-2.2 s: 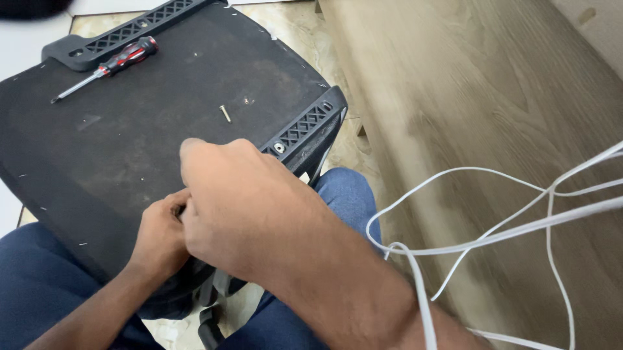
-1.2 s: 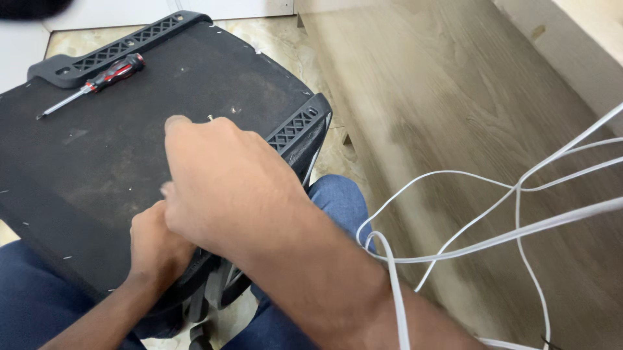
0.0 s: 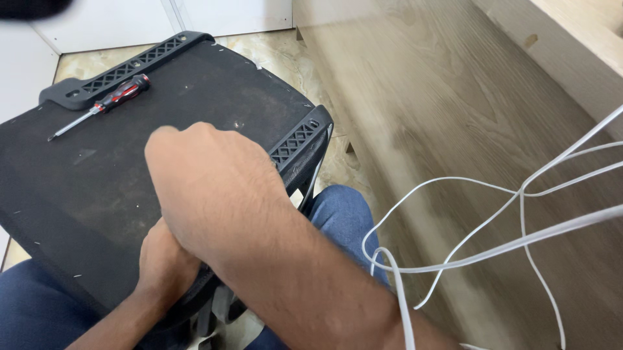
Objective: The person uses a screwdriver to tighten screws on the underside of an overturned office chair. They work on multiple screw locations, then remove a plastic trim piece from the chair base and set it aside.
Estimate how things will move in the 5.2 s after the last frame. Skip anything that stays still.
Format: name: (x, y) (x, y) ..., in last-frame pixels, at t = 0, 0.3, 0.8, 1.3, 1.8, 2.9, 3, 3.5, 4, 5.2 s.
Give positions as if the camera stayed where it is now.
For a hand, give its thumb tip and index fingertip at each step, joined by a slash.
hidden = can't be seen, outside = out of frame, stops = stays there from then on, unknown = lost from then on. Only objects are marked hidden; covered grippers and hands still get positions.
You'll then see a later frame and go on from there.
left hand: (203, 225)/(199, 219) (196, 238)/(195, 229) (183, 245)/(182, 255) (188, 237)/(188, 233) (193, 235)/(191, 239) (195, 245)/(186, 244) (195, 241)/(187, 235) (183, 242)/(184, 246) (189, 233)/(190, 239) (197, 237)/(192, 240)
right hand: (183, 192)/(189, 181) (178, 222)/(168, 185) (183, 208)/(174, 185) (132, 187)/(176, 173) (150, 216)/(156, 182) (170, 224)/(166, 201) (167, 223)/(162, 204) (179, 222)/(176, 185) (151, 185)/(180, 168) (186, 208)/(187, 199)

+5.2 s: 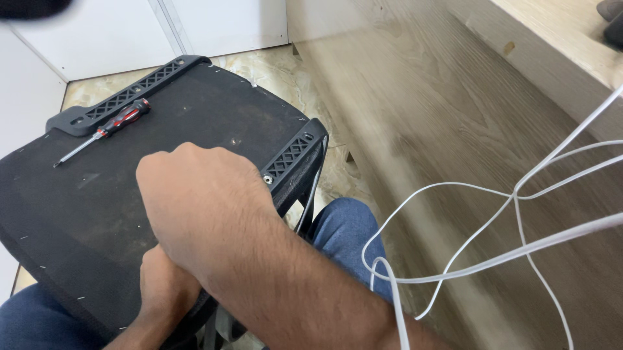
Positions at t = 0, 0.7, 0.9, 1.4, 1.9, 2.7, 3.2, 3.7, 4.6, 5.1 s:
black round-handled screwdriver: hidden hidden hidden hidden (143, 192) (134, 189) (148, 182) (153, 181) (135, 201) (148, 200)
left hand: (198, 253)/(193, 256) (200, 252)/(196, 247) (200, 255)/(192, 245) (205, 246)/(197, 238) (202, 244)/(194, 242) (210, 244)/(194, 212) (203, 254)/(192, 245) (205, 252)/(196, 249) (209, 245)/(197, 229) (210, 244)/(186, 215)
right hand: (184, 227)/(185, 218) (132, 202)/(166, 198) (155, 244)/(159, 225) (112, 232)/(142, 193) (133, 227)/(141, 171) (143, 212)/(113, 164) (130, 206)/(130, 158) (131, 203)/(140, 164) (111, 221)/(101, 177) (119, 218)/(110, 174)

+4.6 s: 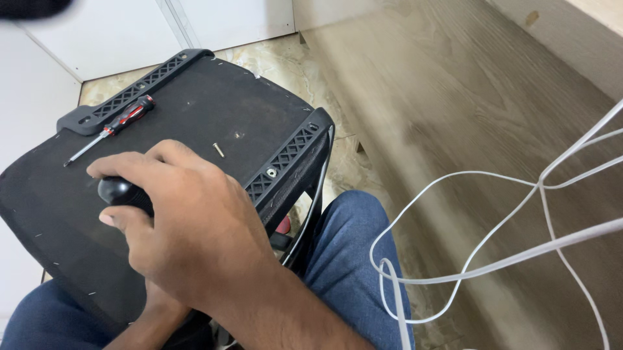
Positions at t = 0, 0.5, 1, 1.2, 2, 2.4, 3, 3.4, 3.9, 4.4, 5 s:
black round-handled screwdriver: (131, 197) (144, 196) (164, 163) (188, 156) (205, 157) (203, 185) (205, 202) (209, 203) (193, 193) hidden hidden
left hand: (215, 240)/(203, 224) (215, 239)/(191, 210) (213, 243)/(208, 236) (213, 247)/(203, 223) (207, 241)/(209, 223) (207, 240)/(210, 224) (206, 239)/(209, 225) (210, 241)/(208, 228) (206, 243)/(204, 235) (211, 246)/(211, 234) (192, 251)/(192, 251)
right hand: (107, 217)/(96, 173) (114, 215)/(105, 169) (135, 177)/(151, 136) (158, 165)/(178, 127) (177, 169)/(187, 130) (202, 192)/(172, 163) (211, 207)/(172, 183) (214, 206)/(177, 182) (157, 215)/(157, 192) (198, 205)/(222, 182) (164, 243)/(143, 188)

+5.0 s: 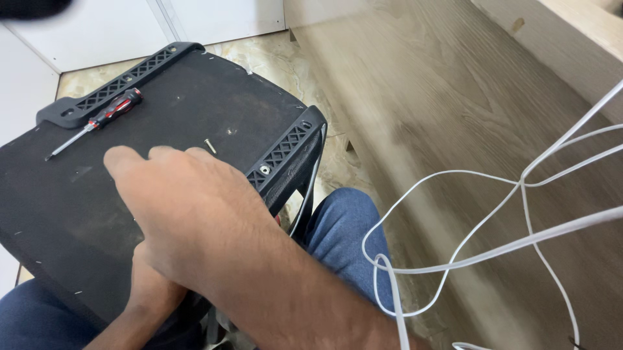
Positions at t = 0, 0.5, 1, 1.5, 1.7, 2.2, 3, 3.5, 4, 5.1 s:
left hand: (183, 248)/(183, 249) (200, 241)/(193, 239) (206, 241)/(202, 225) (202, 244)/(198, 240) (201, 240)/(193, 241) (198, 242)/(194, 242) (199, 244)/(193, 243) (210, 238)/(204, 223) (204, 238)/(197, 227) (196, 245)/(191, 244)
right hand: (156, 239)/(134, 183) (184, 219)/(182, 206) (170, 182)/(203, 179) (157, 190)/(188, 205) (148, 185)/(180, 201) (151, 202)/(166, 193) (176, 226)/(176, 208) (179, 196)/(188, 179) (188, 216)/(178, 181) (172, 245)/(166, 229)

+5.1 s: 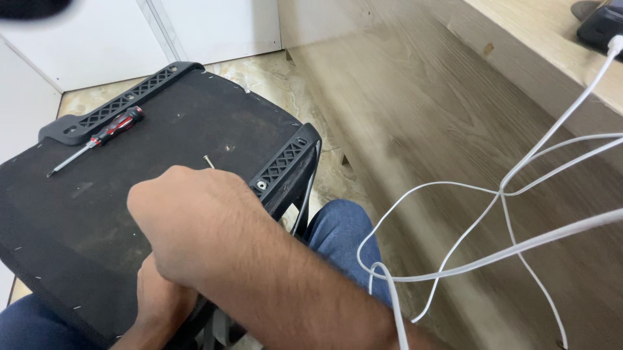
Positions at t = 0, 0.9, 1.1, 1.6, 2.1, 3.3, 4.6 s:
right hand: (178, 255)/(171, 239) (160, 231)/(144, 200) (165, 243)/(158, 200) (171, 246)/(163, 214) (120, 220)/(158, 205) (155, 213)/(175, 200) (171, 229)/(170, 216)

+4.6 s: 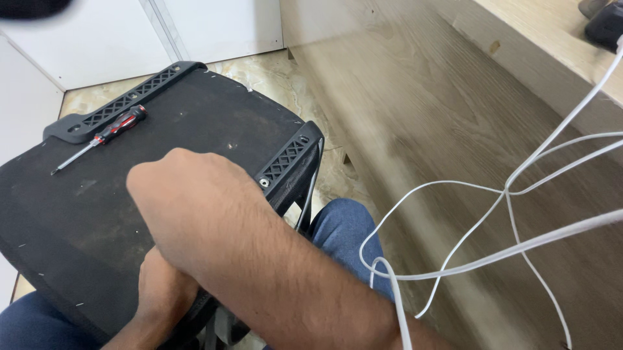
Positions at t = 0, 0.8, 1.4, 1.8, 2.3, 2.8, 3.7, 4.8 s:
left hand: (199, 257)/(193, 255) (197, 248)/(193, 237) (203, 256)/(195, 253) (210, 248)/(201, 250) (205, 253)/(198, 258) (206, 250)/(197, 242) (201, 249)/(197, 247) (202, 251)/(198, 253)
right hand: (173, 229)/(172, 216) (143, 235)/(137, 217) (170, 238)/(167, 221) (150, 217)/(181, 213) (181, 239)/(171, 209) (182, 215)/(185, 199) (163, 206)/(182, 213) (159, 232)/(166, 210)

